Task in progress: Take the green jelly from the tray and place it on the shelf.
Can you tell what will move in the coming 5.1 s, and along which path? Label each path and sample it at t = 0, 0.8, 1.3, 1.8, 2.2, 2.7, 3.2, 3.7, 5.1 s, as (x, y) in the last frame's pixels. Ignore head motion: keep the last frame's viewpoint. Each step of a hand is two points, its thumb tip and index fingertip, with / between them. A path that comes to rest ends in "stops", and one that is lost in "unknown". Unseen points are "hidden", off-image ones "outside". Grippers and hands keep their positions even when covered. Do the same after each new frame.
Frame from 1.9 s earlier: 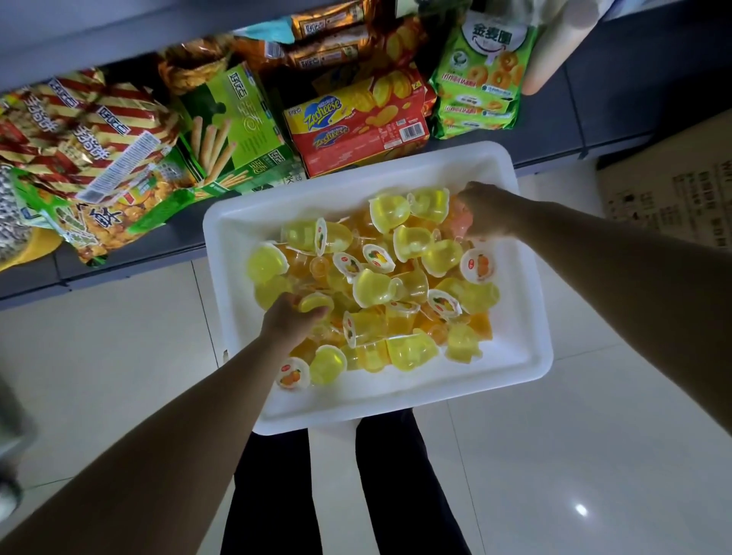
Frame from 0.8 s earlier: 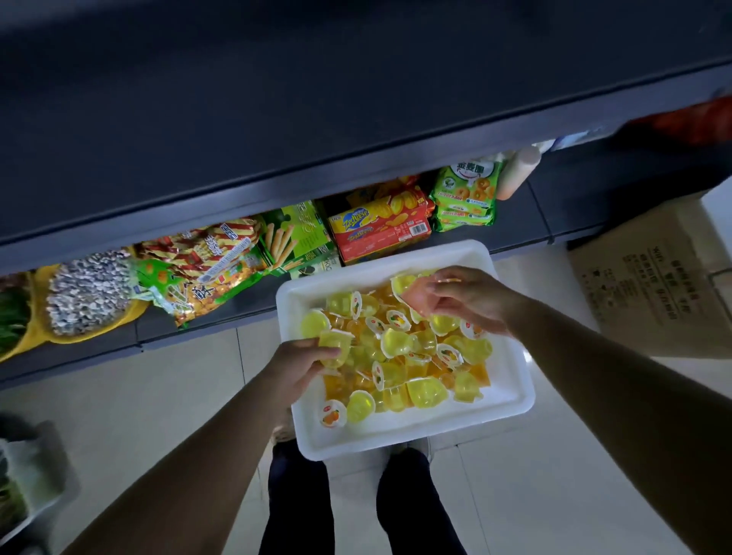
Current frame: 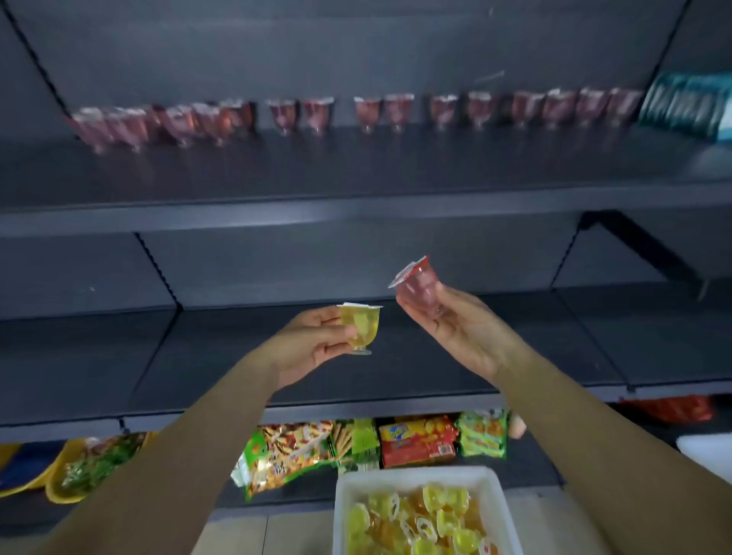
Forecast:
pink jelly cup: (419, 286) (273, 134) (263, 125) stops
green jelly cup: (359, 326) (212, 144) (220, 142) (265, 137) (305, 124) stops
green jelly cup: (424, 548) (424, 548) (424, 548) (424, 548) (424, 548) (424, 548) (424, 548) (424, 548) (425, 530)
left hand: (355, 334)/(360, 315) (214, 149)/(206, 130) (221, 146)/(208, 127) (267, 145)/(256, 124) (308, 127)/(296, 115) (306, 127)/(299, 116) (362, 196)/(348, 138) (422, 452)/(414, 413) (436, 535)/(423, 521)
right hand: (431, 283)/(411, 280) (258, 148)/(266, 125) (250, 137)/(255, 120) (327, 131)/(343, 107) (336, 126)/(349, 99) (338, 115)/(358, 84) (403, 198)/(422, 141) (456, 459)/(459, 426) (447, 525)/(455, 509)

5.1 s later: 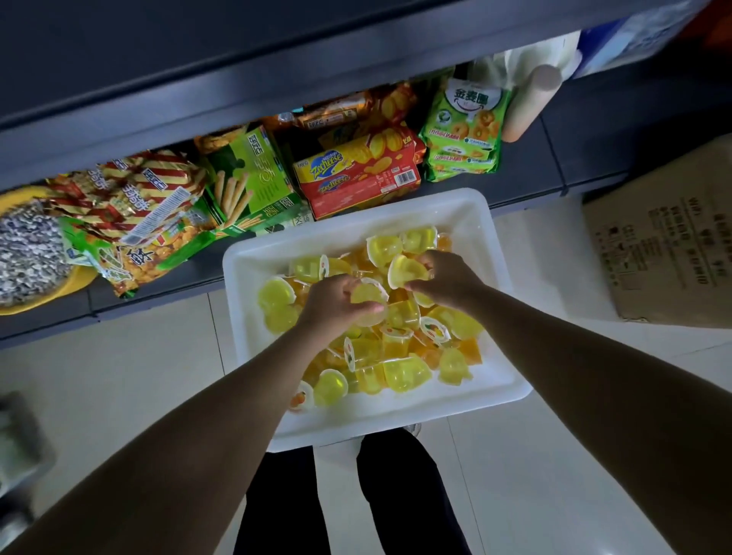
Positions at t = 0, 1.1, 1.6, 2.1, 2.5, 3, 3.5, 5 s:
green jelly cup: (464, 442) (464, 442) (464, 442) (464, 442) (464, 442) (464, 442) (464, 442) (430, 286)

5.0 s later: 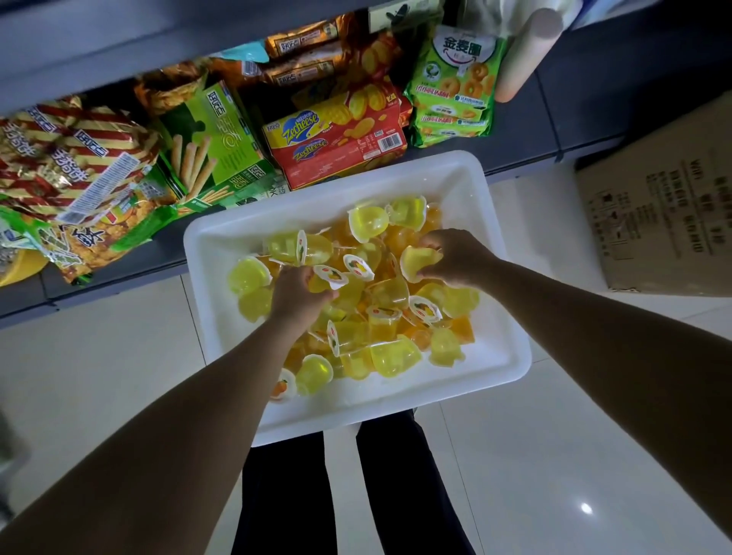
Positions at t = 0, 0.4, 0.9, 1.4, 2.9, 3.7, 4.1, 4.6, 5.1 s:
green jelly cup: (326, 280) (312, 266) hidden hidden hidden hidden hidden hidden hidden
green jelly cup: (419, 262) (419, 240) hidden hidden hidden hidden hidden hidden hidden
green jelly cup: (348, 336) (348, 336) (348, 336) (348, 336) (348, 336) (348, 336) (348, 336) (349, 334) (328, 330)
left hand: (338, 288)/(318, 275) (339, 265)/(327, 272) unknown
right hand: (413, 274)/(418, 240) (415, 237)/(410, 234) unknown

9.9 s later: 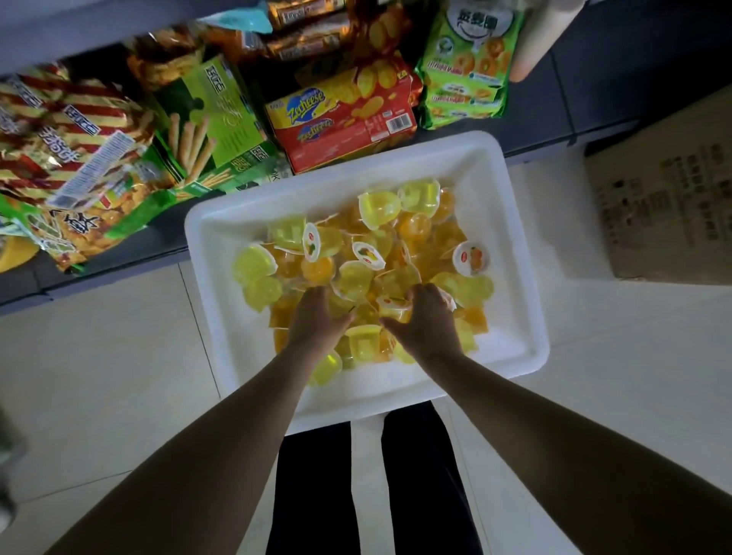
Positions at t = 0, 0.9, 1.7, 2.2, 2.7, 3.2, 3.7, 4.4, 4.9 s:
green jelly cup: (352, 280) (352, 280) (357, 272) (360, 294) hidden hidden hidden hidden hidden
green jelly cup: (395, 309) (398, 312) (418, 317) (447, 309) hidden hidden hidden hidden hidden
left hand: (355, 310)/(333, 291) (351, 301)/(337, 295) (371, 268)/(341, 289) (368, 291)/(359, 301) unknown
right hand: (380, 317)/(405, 294) (385, 306)/(394, 308) (409, 314)/(415, 302) (440, 308)/(447, 293) unknown

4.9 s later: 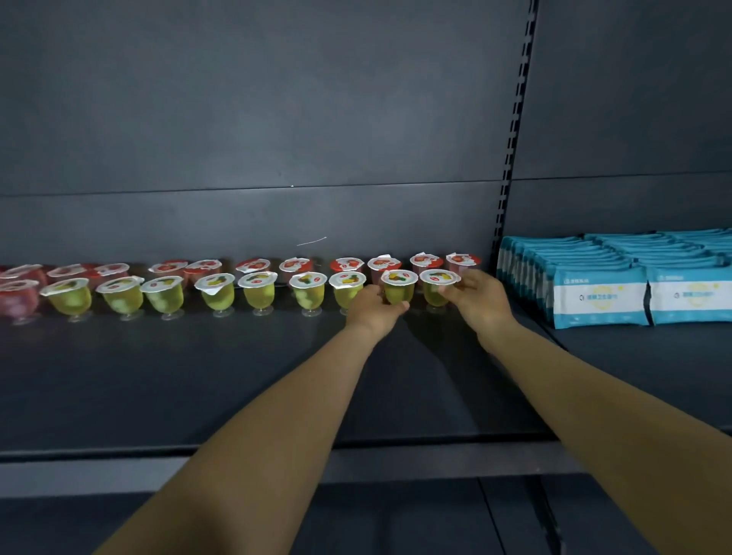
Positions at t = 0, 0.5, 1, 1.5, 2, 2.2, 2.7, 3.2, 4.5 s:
left hand: (408, 301)/(393, 294) (251, 436)/(253, 367) outside outside outside outside outside outside outside
right hand: (438, 287)/(452, 270) (291, 426)/(339, 339) outside outside outside outside outside outside outside

